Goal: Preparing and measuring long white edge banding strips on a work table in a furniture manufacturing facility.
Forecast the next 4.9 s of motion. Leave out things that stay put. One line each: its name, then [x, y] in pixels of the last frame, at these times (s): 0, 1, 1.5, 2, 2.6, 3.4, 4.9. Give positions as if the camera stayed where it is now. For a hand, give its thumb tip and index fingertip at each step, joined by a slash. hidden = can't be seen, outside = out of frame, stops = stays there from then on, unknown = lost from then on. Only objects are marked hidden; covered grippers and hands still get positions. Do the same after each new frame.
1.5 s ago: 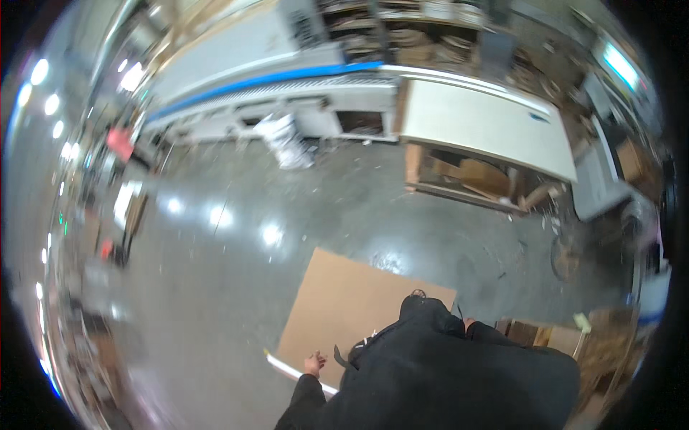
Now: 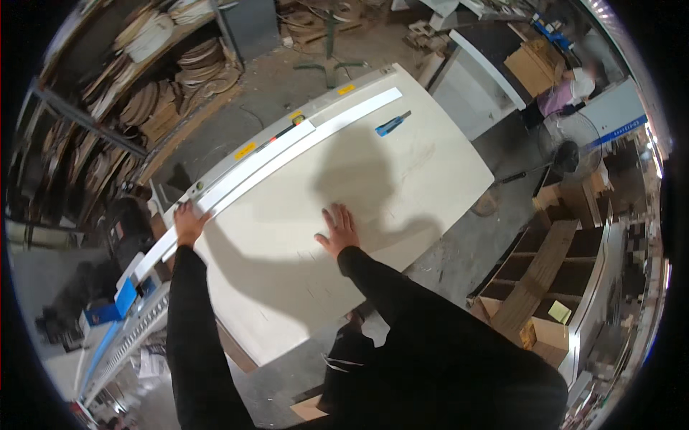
pair of long white strips: [274, 154] [320, 132] [400, 154] [371, 246] [319, 284] [338, 274] [402, 231]
left hand: [208, 216]/[187, 203] [271, 178]/[264, 161] [327, 224]/[320, 204] [365, 255]/[344, 247] [251, 333]/[218, 335] [241, 336]/[231, 339] [267, 315]/[240, 316]
right hand: [318, 235]/[327, 209] [309, 243]/[314, 215] [346, 216]/[338, 205] [388, 236]/[380, 226] [401, 225]/[390, 214] [404, 226]/[395, 214] [429, 188]/[433, 168]

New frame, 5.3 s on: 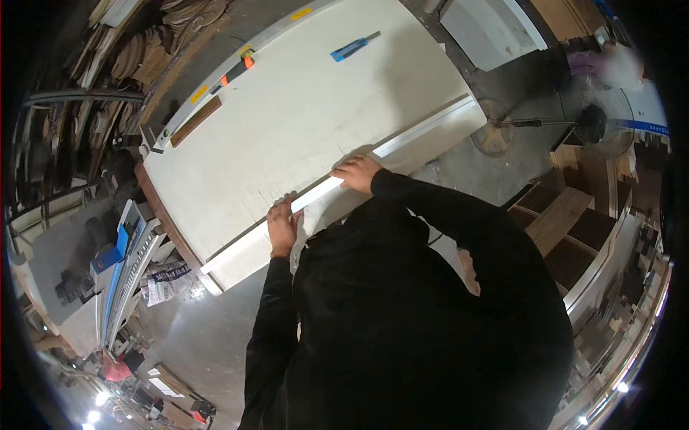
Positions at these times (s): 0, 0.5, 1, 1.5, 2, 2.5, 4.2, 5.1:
pair of long white strips: [332, 184] [344, 176] [342, 176] [339, 175] [333, 183] [314, 187] [330, 186] [341, 191]
left hand: [300, 213]/[292, 196] [298, 213]/[288, 198] [296, 215]/[287, 199] [296, 213]/[288, 198] [333, 195]/[316, 181] [299, 209]/[286, 197] [212, 277]/[201, 265] [217, 276]/[220, 276]
right hand: [344, 188]/[334, 174] [427, 133]/[418, 119] [462, 106]/[465, 86] [411, 141]/[405, 127] [359, 179]/[343, 154] [350, 174]/[340, 163] [469, 108]/[461, 95] [470, 106]/[476, 104]

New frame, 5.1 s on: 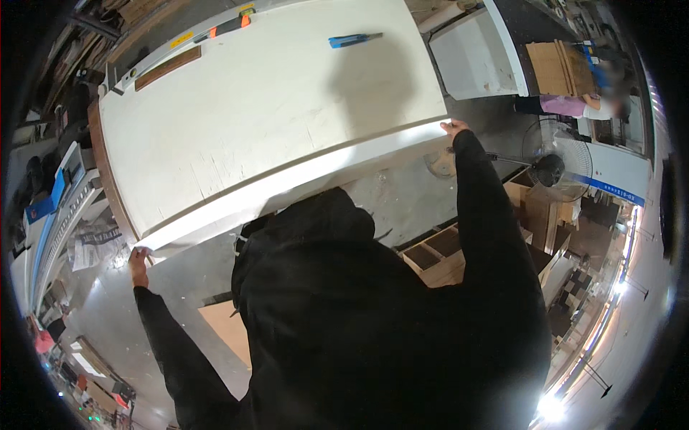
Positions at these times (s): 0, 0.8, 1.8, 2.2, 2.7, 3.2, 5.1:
pair of long white strips: [293, 175] [291, 178] [276, 181] [267, 184] [266, 182] [248, 193] [354, 141]
left hand: [144, 248]/[147, 249] [146, 246]/[147, 245] [146, 237]/[146, 240] [145, 241]/[146, 245] [146, 238]/[143, 241] [178, 215]/[175, 222] [227, 207]/[216, 206]
right hand: [437, 124]/[442, 123] [432, 123]/[438, 122] [439, 121]/[449, 116] [435, 119]/[439, 114] [440, 113]/[449, 113] [351, 128]/[358, 126] [518, 382]/[536, 368]

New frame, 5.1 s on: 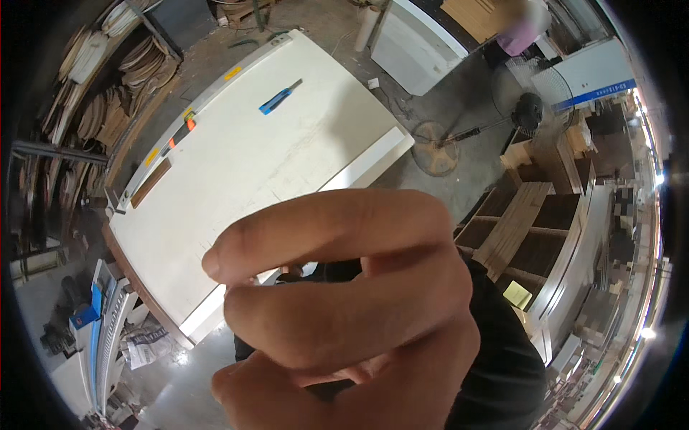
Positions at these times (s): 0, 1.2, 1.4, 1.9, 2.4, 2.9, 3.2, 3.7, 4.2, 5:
pair of long white strips: [339, 183] [346, 154] [282, 228] [291, 225] [296, 221] [292, 230] [280, 243] [296, 227] stops
long white strip: hidden [120, 231] [120, 231] [120, 231] [120, 231] [120, 231] [120, 231] [120, 231] [129, 204] [177, 258]
left hand: [249, 278]/[240, 280] [243, 279]/[233, 281] [245, 277]/[235, 285] [261, 273]/[242, 256] [260, 268]/[246, 251] [268, 264]/[249, 248] [246, 269]/[224, 263] [162, 250]/[169, 249] [130, 215]/[134, 211] [181, 236]/[186, 228]
right hand: [327, 384]/[361, 374] [305, 258]/[307, 226] [315, 189]/[314, 176] [337, 197]/[322, 181] [343, 183]/[333, 180] [351, 189]/[336, 174] [323, 219]/[305, 195] [299, 274]/[292, 255] [307, 300]/[307, 282] [251, 225]/[244, 201]

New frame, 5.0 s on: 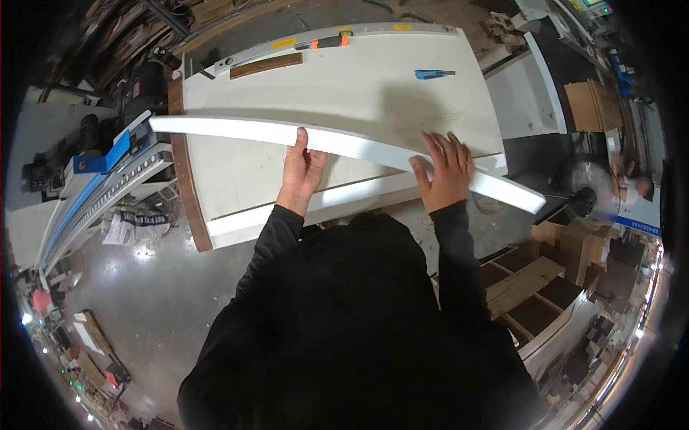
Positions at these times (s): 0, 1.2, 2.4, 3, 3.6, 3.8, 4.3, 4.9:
long white strip: [350, 145] [482, 182] [437, 170] [532, 169] [529, 168] [429, 159] [449, 172] [423, 182]
left hand: [300, 129]/[306, 126] [355, 191]/[346, 163] [321, 216]/[310, 188] [337, 235]/[311, 211] [324, 229]/[299, 207] [319, 213]/[302, 191] [339, 178]/[349, 181] [332, 214]/[321, 192]
right hand: [418, 161]/[428, 138] [466, 178]/[475, 175] [535, 168]/[540, 159] [538, 146]/[532, 149] [537, 149]/[530, 150] [537, 149]/[539, 148] [429, 175]/[425, 157] [421, 188]/[417, 166]

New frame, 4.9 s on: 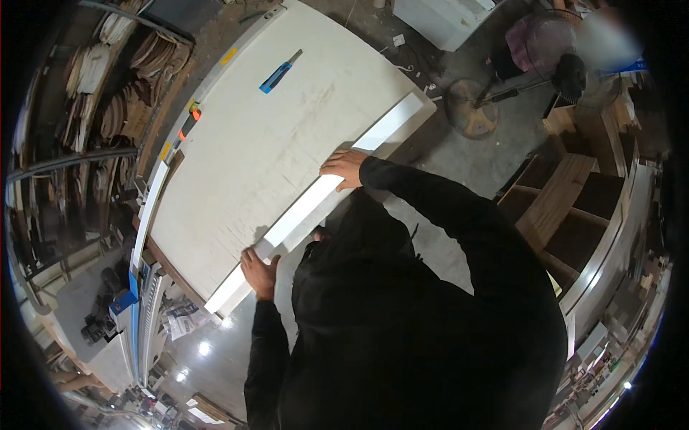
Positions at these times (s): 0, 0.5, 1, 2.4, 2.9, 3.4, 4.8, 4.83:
long white strip: [308, 204] [307, 206] [305, 207] [289, 230] [278, 237] [271, 242] stops
long white strip: [142, 231] [142, 231] [142, 231] [142, 231] [142, 231] [142, 231] [146, 206] [148, 202]
left hand: [277, 258]/[255, 248] [259, 269]/[245, 256] [261, 267]/[245, 252] [217, 297]/[216, 302] [231, 303]/[213, 291] [227, 297]/[215, 286] [155, 225]/[146, 218] [148, 229]/[142, 224]
right hand: [341, 189]/[322, 172] [381, 141]/[370, 131] [385, 143]/[372, 125] [431, 86]/[442, 76] [364, 146]/[348, 120] [345, 185]/[326, 168] [327, 265]/[331, 260] [325, 267]/[327, 261]

